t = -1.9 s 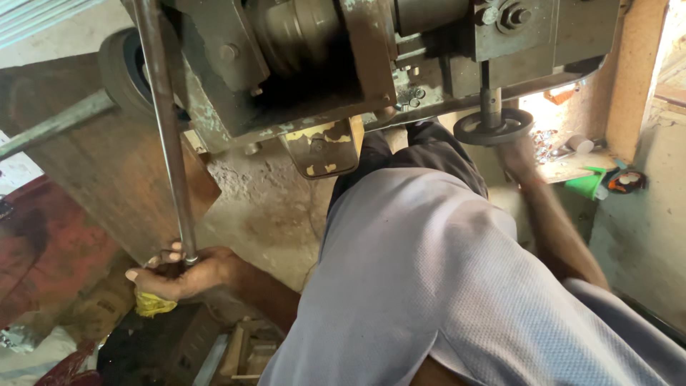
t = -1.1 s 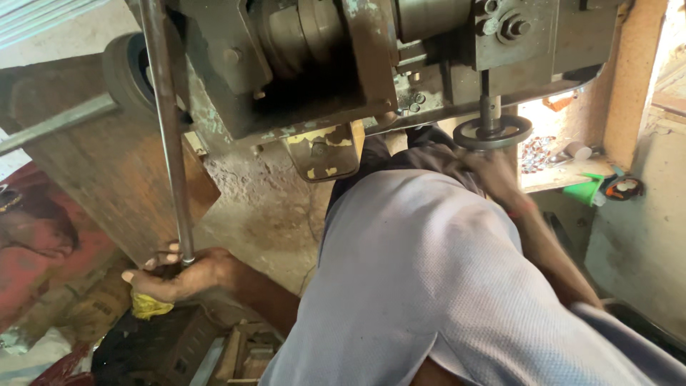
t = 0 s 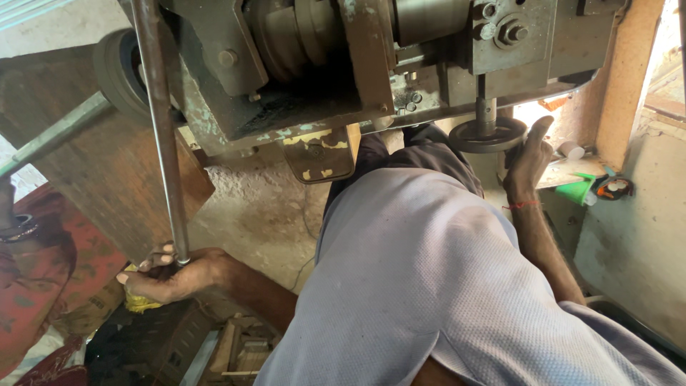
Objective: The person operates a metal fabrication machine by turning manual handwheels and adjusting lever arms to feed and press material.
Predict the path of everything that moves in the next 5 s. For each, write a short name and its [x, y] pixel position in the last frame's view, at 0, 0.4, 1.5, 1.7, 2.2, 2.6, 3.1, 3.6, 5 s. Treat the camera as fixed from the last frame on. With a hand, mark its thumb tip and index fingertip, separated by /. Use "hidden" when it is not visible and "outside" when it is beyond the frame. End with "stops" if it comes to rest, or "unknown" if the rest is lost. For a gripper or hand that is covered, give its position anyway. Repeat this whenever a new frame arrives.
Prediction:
left hand: [119, 283]/[150, 270] [121, 279]/[147, 268] [118, 283]/[143, 272] [116, 285]/[144, 272] [120, 285]/[142, 272] [126, 287]/[145, 272] [124, 287]/[145, 273] [144, 281]/[153, 273] [125, 285]/[147, 271]
right hand: [554, 119]/[510, 136] [442, 146]/[450, 146] [493, 145]/[484, 135] [465, 151]/[462, 158] [552, 121]/[503, 127] [521, 133]/[494, 151] [493, 152]/[482, 158] [465, 151]/[463, 150] [550, 126]/[507, 128]

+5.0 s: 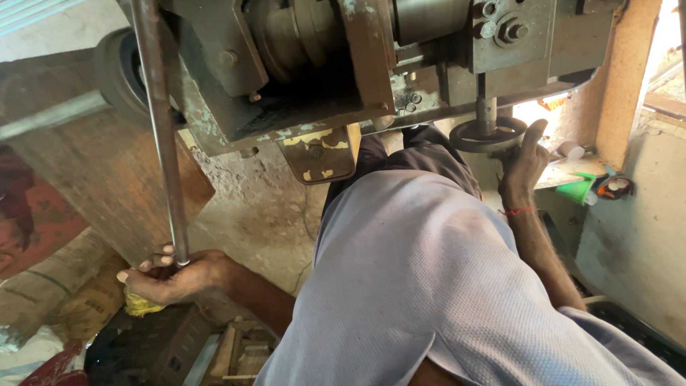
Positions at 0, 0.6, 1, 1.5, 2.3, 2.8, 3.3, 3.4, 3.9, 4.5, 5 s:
long steel lever arm: [163, 132] [168, 132] [163, 133] [177, 134] [163, 134] [163, 134] [165, 133] [164, 131] [170, 135] [163, 136] [163, 135]
left hand: [124, 282]/[146, 269] [128, 283]/[145, 267] [128, 282]/[139, 270] [160, 271]/[137, 274] [127, 286]/[149, 272] [125, 286]/[148, 273] [132, 283]/[130, 266] [144, 268]/[123, 269] [140, 276]/[144, 274] [116, 286]/[145, 275] [120, 283]/[146, 271]
right hand: [547, 124]/[504, 126] [526, 133]/[500, 145] [501, 138]/[494, 136] [476, 137]/[477, 132] [533, 131]/[499, 129] [558, 119]/[512, 143] [489, 142]/[482, 139] [499, 150]/[486, 151] [469, 148]/[468, 140] [483, 145]/[473, 155] [550, 123]/[505, 131]

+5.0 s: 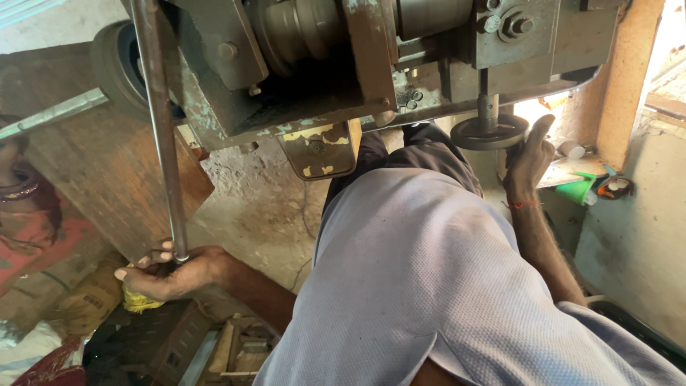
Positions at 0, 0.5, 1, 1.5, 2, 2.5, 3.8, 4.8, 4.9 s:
left hand: [118, 278]/[144, 266] [122, 275]/[139, 264] [145, 278]/[142, 265] [119, 277]/[144, 268] [123, 280]/[141, 264] [137, 272]/[135, 261] [118, 278]/[146, 267] [120, 282]/[149, 268] [124, 284]/[148, 268]
right hand: [552, 121]/[506, 129] [459, 142]/[460, 147] [469, 144]/[466, 140] [489, 146]/[477, 150] [539, 127]/[501, 127] [560, 118]/[514, 137] [485, 149]/[474, 147] [558, 118]/[519, 151] [553, 125]/[511, 147]

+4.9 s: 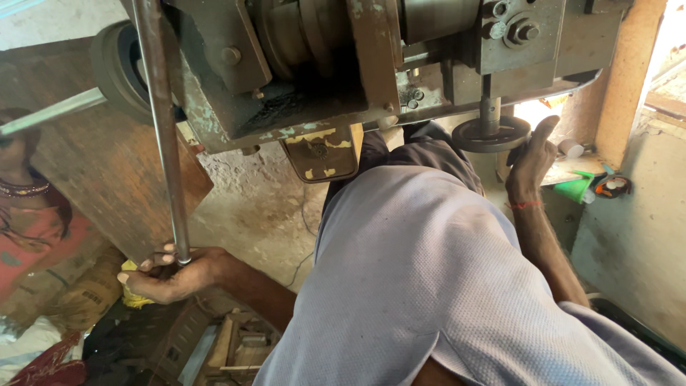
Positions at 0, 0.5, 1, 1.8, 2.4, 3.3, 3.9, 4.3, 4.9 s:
long steel lever arm: [165, 131] [164, 127] [172, 127] [183, 132] [181, 127] [165, 124] stops
left hand: [126, 284]/[150, 267] [123, 281]/[144, 267] [135, 280]/[156, 262] [164, 277]/[168, 267] [175, 254]/[145, 269] [126, 286]/[149, 268] [125, 281]/[153, 269] [146, 271]/[131, 263] [130, 279]/[154, 266]
right hand: [557, 127]/[514, 148] [508, 143]/[497, 148] [474, 142]/[473, 132] [482, 137]/[480, 133] [462, 138]/[463, 136] [496, 152]/[484, 151] [544, 133]/[508, 129] [561, 123]/[515, 146] [466, 139]/[458, 141]

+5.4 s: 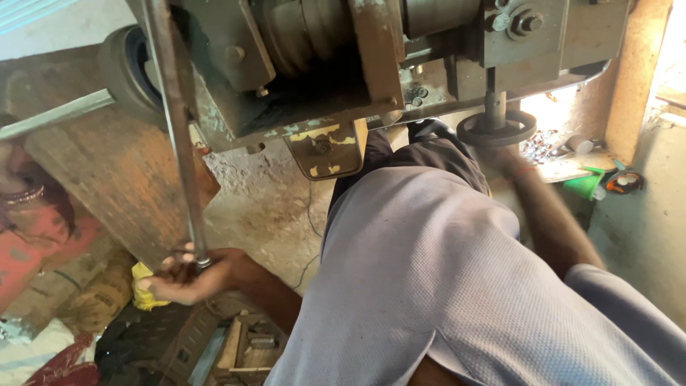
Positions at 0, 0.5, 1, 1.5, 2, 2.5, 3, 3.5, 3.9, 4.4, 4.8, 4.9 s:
long steel lever arm: [180, 131] [169, 132] [169, 133] [169, 133] [169, 130] [181, 134] [164, 133] [168, 134] [164, 135] [168, 133] [168, 133] [178, 135]
left hand: [181, 253]/[151, 285] [134, 287]/[152, 273] [129, 286]/[159, 274] [129, 285]/[158, 271] [137, 283]/[147, 268] [166, 280]/[161, 269] [131, 284]/[141, 272] [127, 282]/[154, 272] [127, 285]/[152, 272] [130, 282]/[153, 270] [134, 287]/[159, 271] [143, 284]/[169, 270]
right hand: [470, 141]/[467, 136] [490, 145]/[485, 131] [532, 127]/[501, 131] [561, 114]/[519, 144] [492, 133]/[488, 141] [480, 137]/[481, 130] [495, 134]/[486, 128] [554, 124]/[510, 129] [562, 116]/[522, 149] [489, 132]/[481, 135] [464, 150]/[459, 145] [477, 133]/[468, 128]

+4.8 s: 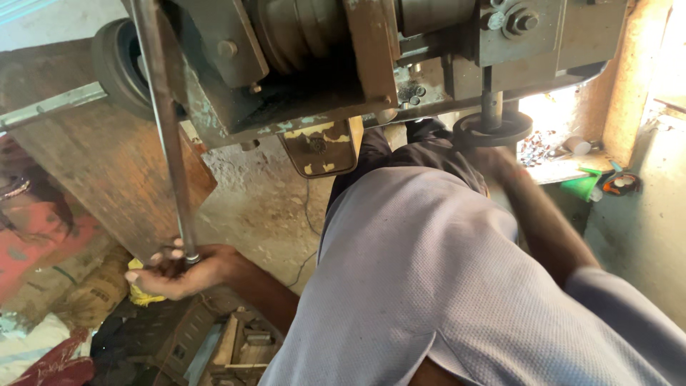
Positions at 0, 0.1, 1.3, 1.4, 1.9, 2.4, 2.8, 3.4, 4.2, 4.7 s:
left hand: [131, 283]/[156, 267] [141, 279]/[166, 266] [122, 277]/[149, 267] [123, 277]/[151, 266] [125, 277]/[152, 267] [135, 277]/[158, 263] [120, 275]/[147, 264] [132, 278]/[162, 268] [133, 274]/[155, 264] [127, 275]/[150, 263]
right hand: [464, 149]/[458, 144] [477, 132]/[467, 127] [557, 119]/[508, 133] [557, 117]/[509, 136] [458, 142]/[458, 146] [466, 137]/[466, 138] [473, 152]/[472, 142] [525, 132]/[501, 147] [510, 130]/[495, 149] [481, 153]/[472, 159]

